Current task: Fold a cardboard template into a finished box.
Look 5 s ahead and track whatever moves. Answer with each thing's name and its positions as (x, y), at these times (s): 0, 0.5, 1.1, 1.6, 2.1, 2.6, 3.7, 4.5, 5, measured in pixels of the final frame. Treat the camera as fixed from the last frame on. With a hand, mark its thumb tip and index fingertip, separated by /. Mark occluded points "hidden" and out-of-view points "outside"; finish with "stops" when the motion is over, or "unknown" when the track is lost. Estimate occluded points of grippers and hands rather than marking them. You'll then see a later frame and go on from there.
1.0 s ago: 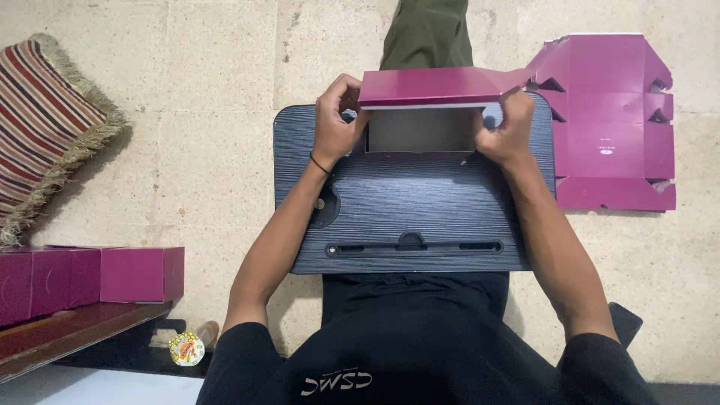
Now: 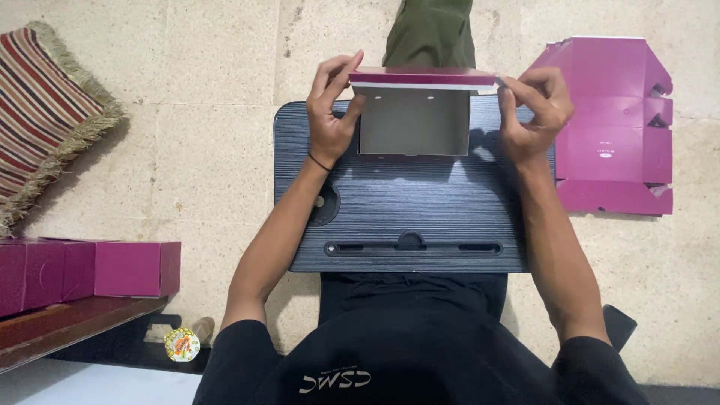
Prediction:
left hand: (362, 94)/(360, 57) (360, 98)/(366, 66) (360, 102)/(366, 71) (356, 100)/(367, 72) (355, 101)/(365, 73) (354, 100)/(364, 75) (362, 102)/(369, 74) (375, 107)/(367, 72) (357, 98)/(355, 83)
right hand: (505, 82)/(500, 77) (486, 92)/(490, 81) (477, 97)/(488, 85) (477, 97)/(492, 81) (477, 96)/(489, 81) (479, 93)/(489, 81) (464, 103)/(485, 62) (470, 106)/(474, 65) (466, 107)/(477, 75)

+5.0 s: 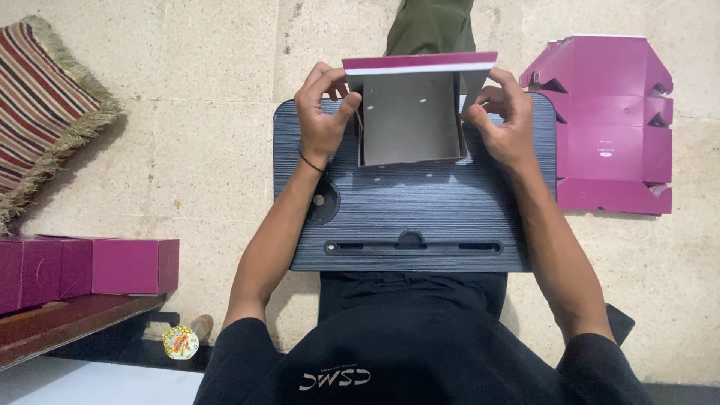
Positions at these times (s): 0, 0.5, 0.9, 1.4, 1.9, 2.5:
left hand: (358, 95)/(356, 80) (384, 111)/(372, 82) (381, 116)/(377, 82) (371, 124)/(381, 97) (349, 117)/(380, 104) (380, 122)/(377, 110)
right hand: (468, 105)/(478, 73) (449, 118)/(470, 72) (448, 123)/(465, 76) (464, 130)/(456, 89) (470, 129)/(452, 92) (464, 116)/(449, 103)

